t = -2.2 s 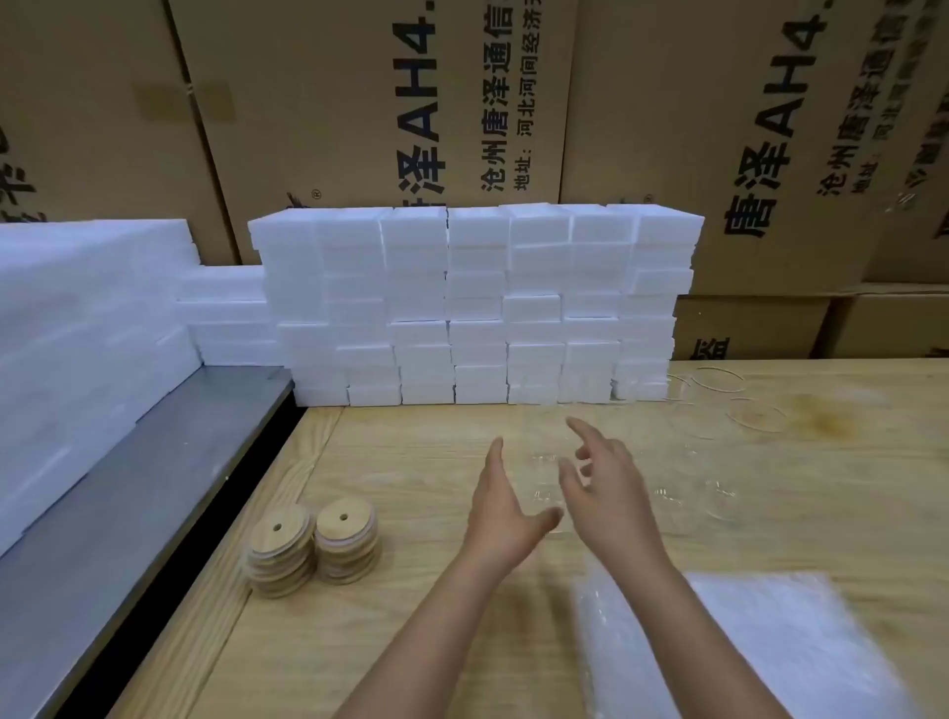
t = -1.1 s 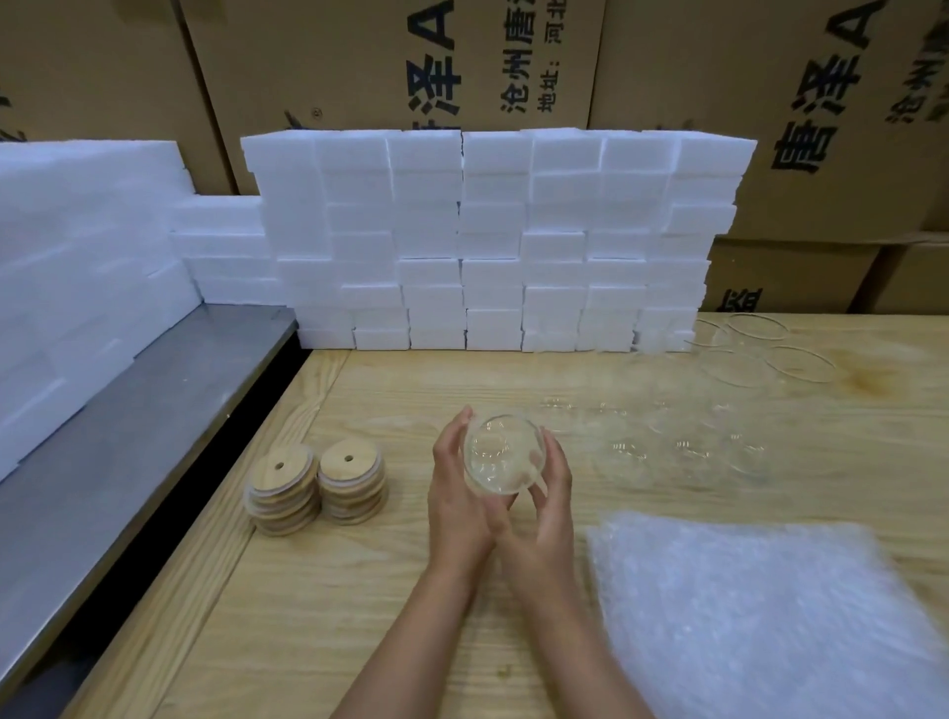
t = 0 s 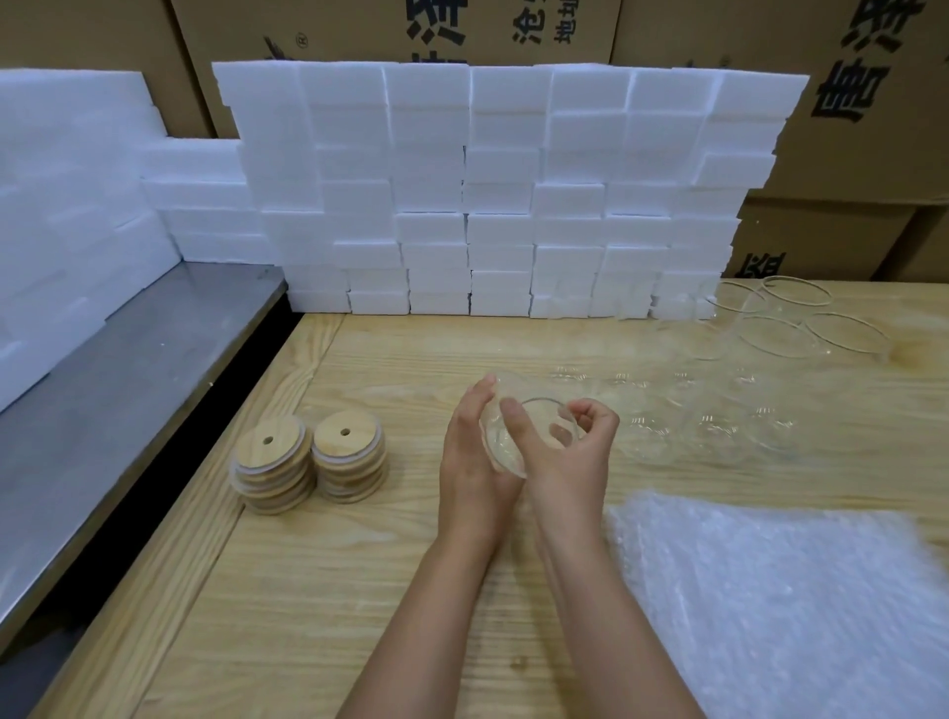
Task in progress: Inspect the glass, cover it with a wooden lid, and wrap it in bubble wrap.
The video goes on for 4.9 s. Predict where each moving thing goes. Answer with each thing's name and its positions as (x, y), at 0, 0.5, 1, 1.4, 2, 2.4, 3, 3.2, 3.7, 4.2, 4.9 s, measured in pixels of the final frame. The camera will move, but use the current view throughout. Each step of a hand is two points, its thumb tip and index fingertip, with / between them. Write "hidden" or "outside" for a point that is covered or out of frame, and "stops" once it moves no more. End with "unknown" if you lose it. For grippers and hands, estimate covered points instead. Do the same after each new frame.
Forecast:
clear drinking glass: (522, 427) (504, 410) (502, 413) (523, 423) (519, 417) (491, 387) (504, 379) (503, 391) (505, 405) (500, 403) (479, 407)
left hand: (537, 449)/(498, 383) (542, 442)/(474, 384) (540, 433)/(472, 376) (543, 449)/(503, 379) (526, 439)/(483, 370) (540, 422)/(450, 346) (455, 382)/(456, 357) (466, 380)/(449, 352) (475, 380)/(494, 378) (465, 376)/(460, 355) (440, 375)/(491, 376)
right hand: (500, 399)/(561, 401) (479, 448)/(531, 378) (538, 413)/(535, 388) (547, 397)/(562, 402) (482, 447)/(554, 394) (507, 447)/(538, 380) (534, 410)/(536, 372) (549, 406)/(527, 380) (576, 404)/(544, 365) (487, 416)/(526, 369) (490, 442)/(507, 376)

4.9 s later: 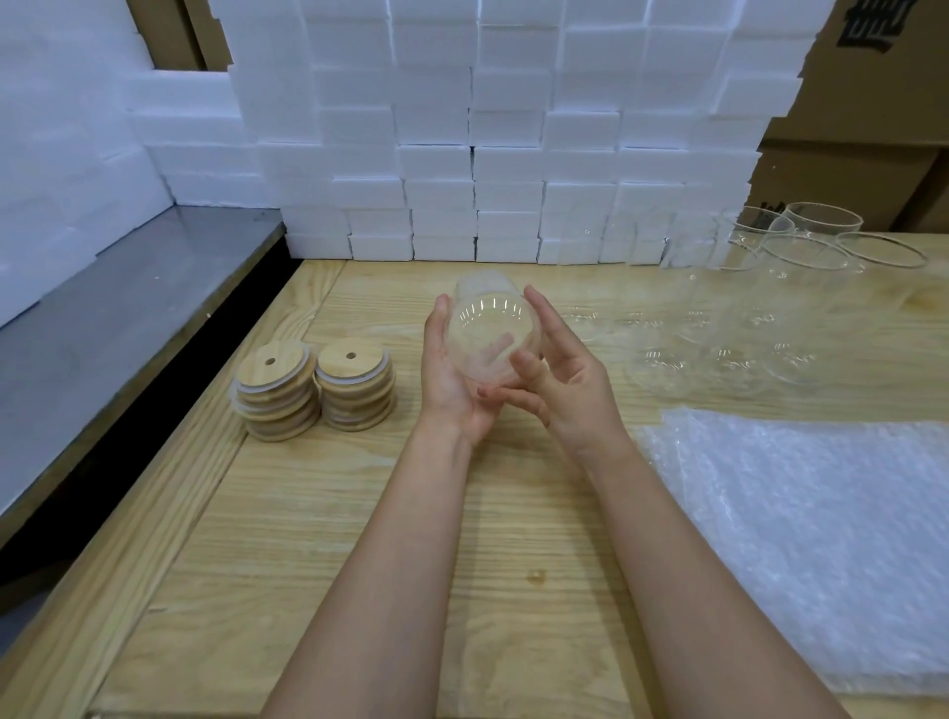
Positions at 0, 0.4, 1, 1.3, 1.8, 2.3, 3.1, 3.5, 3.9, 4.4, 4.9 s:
clear drinking glass: (491, 328) (504, 335) (515, 337) (520, 341) (520, 339) (496, 336) (509, 338) (506, 326) (511, 316) (507, 321) (499, 316)
left hand: (450, 295)/(502, 305) (467, 299)/(495, 308) (468, 302)/(540, 316) (472, 308)/(543, 307) (490, 304)/(472, 290) (446, 310)/(504, 300) (468, 297)/(520, 312) (490, 296)/(454, 279) (487, 274)/(474, 276) (479, 299)/(506, 306) (481, 297)/(488, 293)
right hand: (506, 353)/(522, 289) (541, 312)/(542, 309) (492, 338)/(542, 306) (564, 323)/(548, 316) (495, 338)/(554, 315) (484, 382)/(532, 291) (548, 323)/(549, 328) (541, 341)/(581, 303) (494, 345)/(564, 338) (572, 351)/(545, 368) (468, 357)/(546, 336)

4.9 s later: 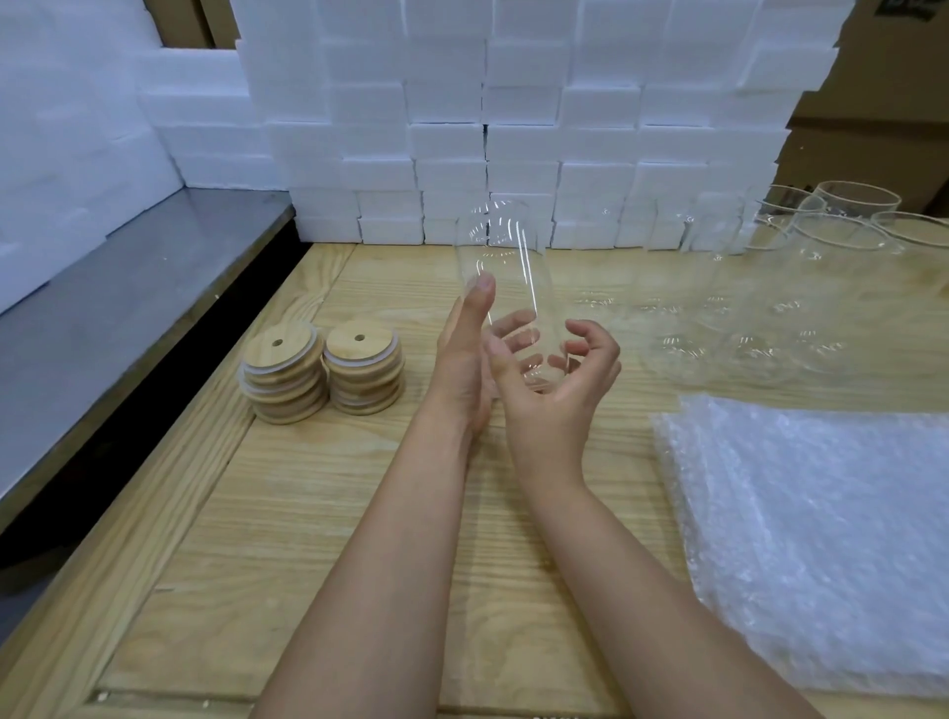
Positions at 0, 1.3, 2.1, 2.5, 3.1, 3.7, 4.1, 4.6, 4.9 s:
clear drinking glass: (512, 298) (520, 288) (531, 289) (523, 288) (530, 285) (526, 290) (519, 285) (526, 285) (526, 286)
left hand: (493, 278)/(500, 274) (513, 284)/(508, 286) (491, 281)/(524, 292) (502, 275)/(509, 291) (467, 275)/(515, 290) (504, 281)/(517, 292) (494, 278)/(496, 281) (513, 276)/(511, 276) (533, 305)/(493, 264)
right hand: (479, 339)/(560, 318) (493, 328)/(561, 293) (581, 329)/(557, 311) (497, 328)/(568, 287) (570, 326)/(568, 318) (538, 314)/(570, 295) (499, 323)/(565, 287) (562, 312)/(564, 292) (557, 302)/(556, 297)

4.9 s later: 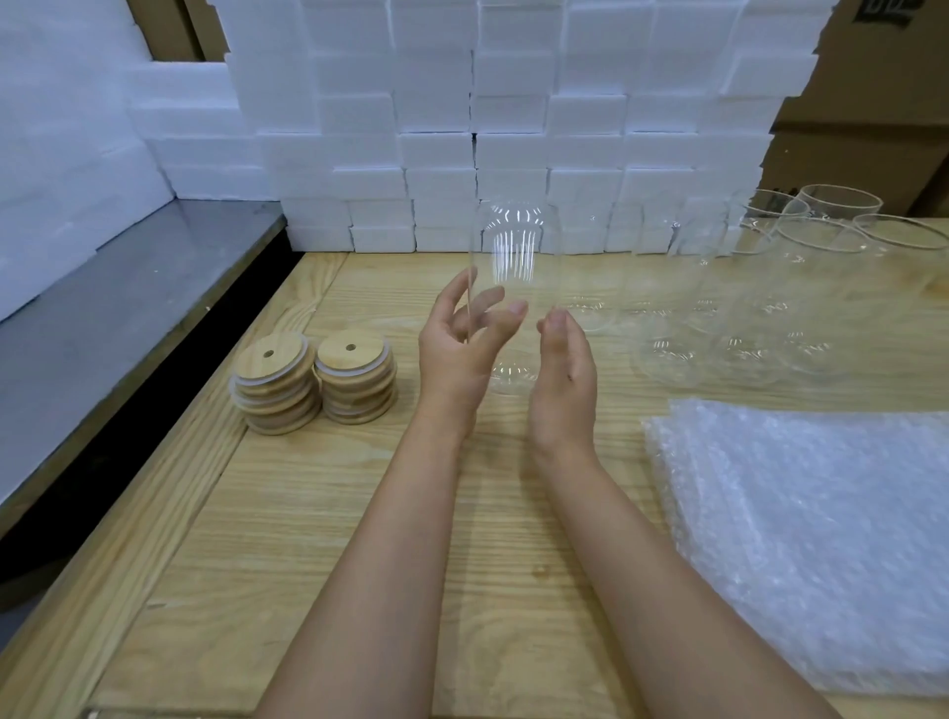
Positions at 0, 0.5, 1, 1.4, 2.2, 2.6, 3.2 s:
clear drinking glass: (516, 293) (550, 290) (544, 316) (535, 321) (520, 309) (527, 305) (531, 323)
left hand: (522, 312)/(482, 272) (560, 351)/(504, 258) (554, 358)/(508, 273) (548, 350)/(503, 272) (553, 365)/(497, 287) (550, 365)/(498, 283) (536, 348)/(489, 274)
right hand: (546, 309)/(546, 303) (496, 323)/(570, 286) (487, 354)/(564, 296) (488, 357)/(561, 294) (486, 351)/(570, 270) (490, 347)/(570, 266) (482, 360)/(563, 289)

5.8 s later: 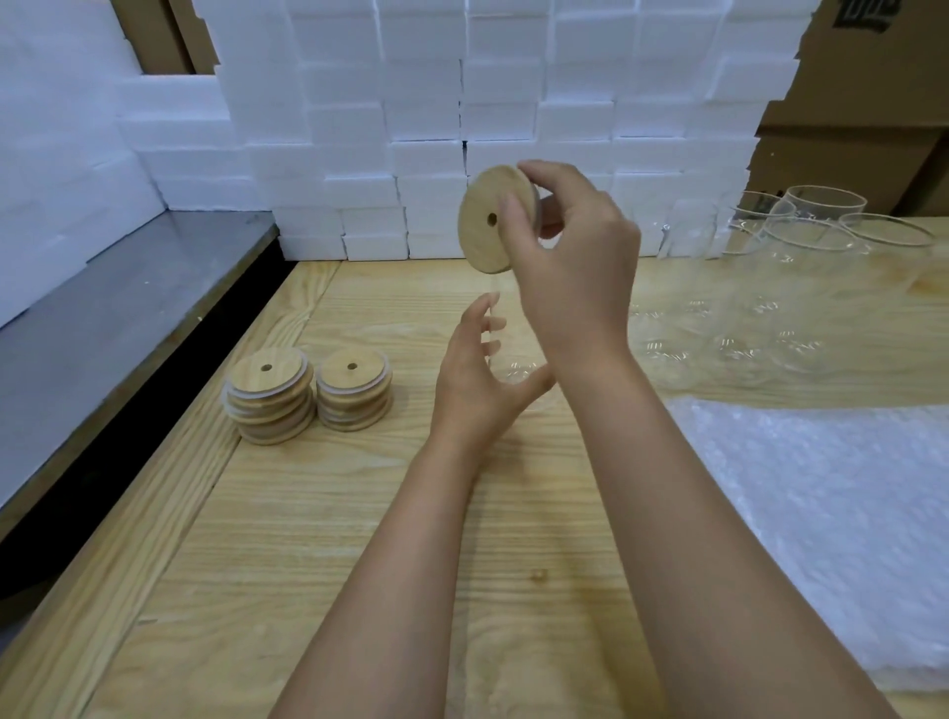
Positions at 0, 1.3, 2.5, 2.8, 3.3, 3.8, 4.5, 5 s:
round wooden lid: (497, 219) (530, 249) (525, 237) stops
bubble wrap pouch: (830, 504) (830, 504) (724, 390) (700, 364) (531, 440) (523, 449) (524, 461) (539, 463)
left hand: (547, 358)/(500, 297) (565, 368)/(496, 294) (536, 331)/(471, 277) (461, 314)/(467, 304) (480, 322)/(492, 344) (472, 341)/(481, 352) (487, 354)/(477, 335) (480, 361)/(500, 352)
right hand: (508, 186)/(515, 162) (523, 238)/(504, 244) unknown

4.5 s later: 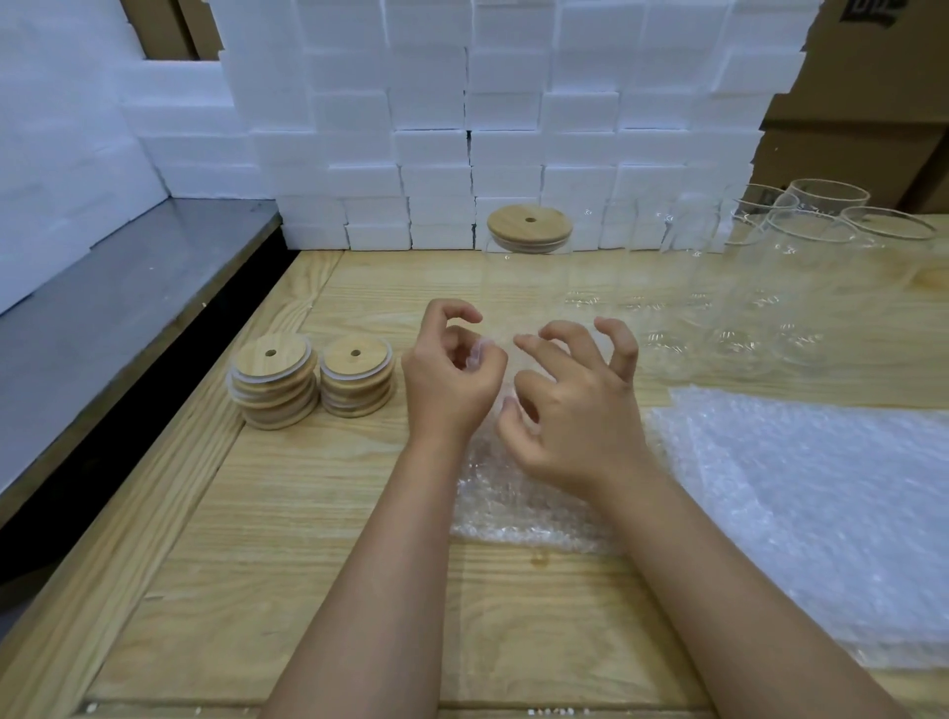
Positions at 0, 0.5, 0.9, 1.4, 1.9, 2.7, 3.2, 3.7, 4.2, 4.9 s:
clear drinking glass: (525, 293) (521, 299) (583, 218) (571, 262) (585, 271) (567, 283) (568, 285) (546, 300) (549, 288) (519, 302)
round wooden lid: (529, 225) (526, 226) (651, 136) (636, 172) (643, 178) (589, 189) (589, 191) (556, 202) (569, 194) (521, 210)
bubble wrap pouch: (526, 445) (541, 448) (557, 442) (562, 442) (567, 425) (556, 388) (539, 355) (536, 353) (539, 335) (523, 313)
left hand: (490, 342)/(480, 322) (483, 349)/(503, 340) (495, 359)/(509, 342) (511, 353)/(508, 312) (565, 380)/(505, 259) (569, 368)/(503, 242) (566, 348)/(476, 234) (557, 333)/(517, 292) (551, 394)/(530, 322) (538, 347)/(509, 297)
right hand: (511, 386)/(527, 400) (486, 277)/(532, 210) (585, 171)/(664, 130) (586, 192)/(641, 174) (592, 201)/(650, 171) (542, 226)/(600, 176) (541, 231)/(602, 178) (517, 243)/(563, 191) (524, 231)/(578, 180) (599, 271)/(571, 208)

